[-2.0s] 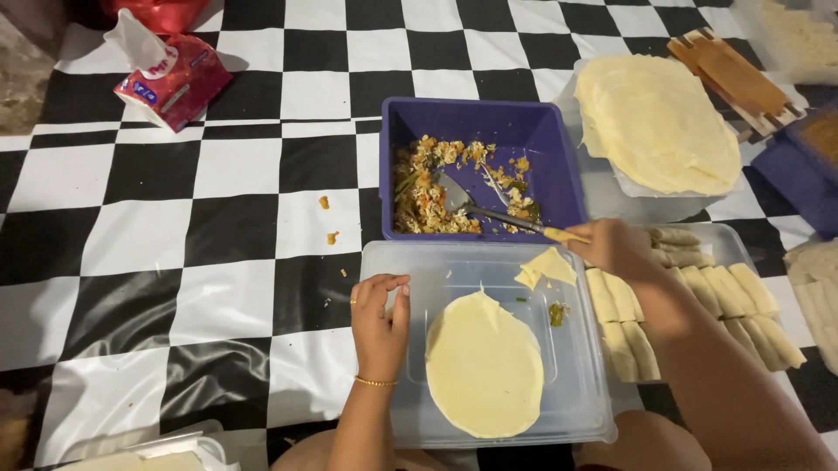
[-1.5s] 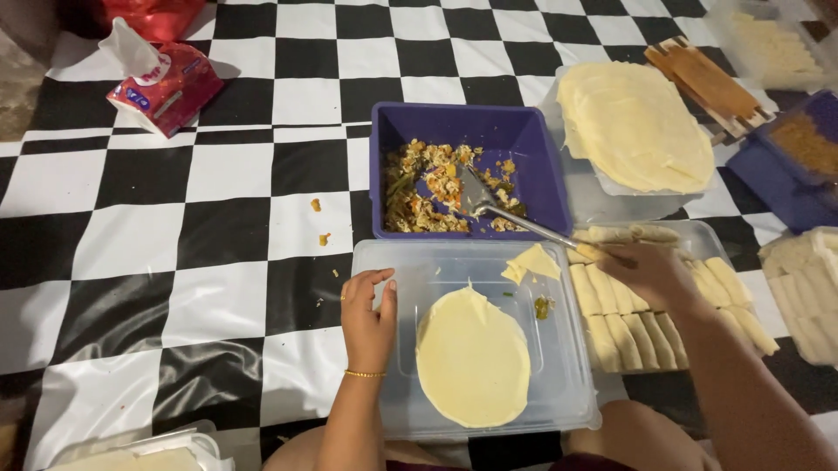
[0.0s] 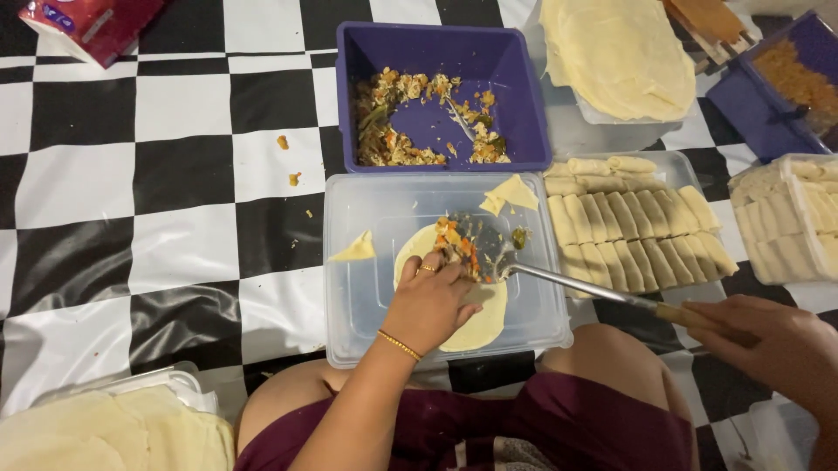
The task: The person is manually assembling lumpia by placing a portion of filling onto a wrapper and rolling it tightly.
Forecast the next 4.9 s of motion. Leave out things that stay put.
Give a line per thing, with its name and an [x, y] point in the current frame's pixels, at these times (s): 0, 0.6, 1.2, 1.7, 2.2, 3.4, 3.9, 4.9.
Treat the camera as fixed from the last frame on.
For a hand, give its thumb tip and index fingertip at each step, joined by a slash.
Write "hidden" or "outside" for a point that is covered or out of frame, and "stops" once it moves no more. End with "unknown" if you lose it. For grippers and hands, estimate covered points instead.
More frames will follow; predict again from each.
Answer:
metal spatula with wooden handle: [583, 287] [525, 152] [509, 147] stops
portion of shredded vegetable filling: [454, 245] [456, 277] [456, 296] [457, 296] [455, 300] [452, 301] [452, 301] [448, 308]
left hand: [477, 305]/[466, 285] [432, 270]/[433, 266] [439, 295]/[434, 294] [459, 315]/[439, 279] [446, 311]/[439, 291] [433, 297]/[434, 295] [417, 291]/[409, 282] [428, 351]/[431, 342]
right hand: [704, 336]/[698, 311] [584, 177]/[601, 180] [459, 312]/[453, 285] [479, 272]/[462, 271] [471, 306]/[467, 299] [499, 202]/[491, 202] [441, 184]/[432, 178] [479, 305]/[468, 301]

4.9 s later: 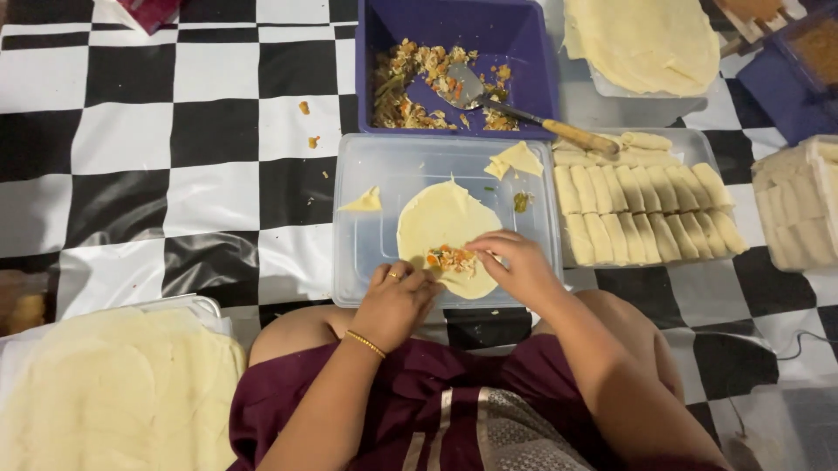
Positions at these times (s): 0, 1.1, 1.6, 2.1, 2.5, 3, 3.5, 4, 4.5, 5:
round pale yellow lumpia wrapper: [449, 239] [450, 229] [460, 226] [458, 225] [452, 226] [451, 221] [454, 225] [451, 223] [452, 209] [450, 205]
left hand: [431, 299]/[435, 291] [410, 282]/[405, 265] [440, 264]/[441, 256] [472, 286]/[467, 247] [446, 270]/[434, 246] [473, 290]/[474, 252] [450, 282]/[449, 237] [446, 251]/[436, 239] [438, 223]/[434, 211] [438, 220]/[442, 200]
right hand: [480, 255]/[469, 251] [437, 268]/[425, 254] [503, 270]/[497, 255] [494, 252]/[484, 244] [470, 249]/[473, 232] [477, 225]/[488, 222] [472, 247]/[472, 240] [469, 258]/[468, 236] [477, 218]/[468, 213] [471, 223]/[456, 204]

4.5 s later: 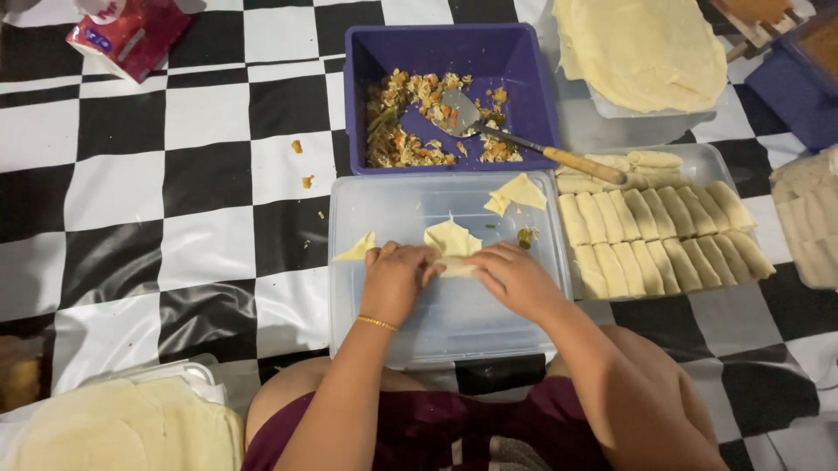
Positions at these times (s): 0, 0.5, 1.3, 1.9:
round pale yellow lumpia wrapper: [453, 254] [451, 247] [459, 224] [452, 249]
left hand: [438, 272]/[434, 259] [438, 268]/[441, 247] [443, 243]/[444, 215] [404, 232]/[462, 238]
right hand: [479, 268]/[469, 262] [473, 271]/[457, 251] [476, 234]/[468, 208] [449, 289]/[455, 231]

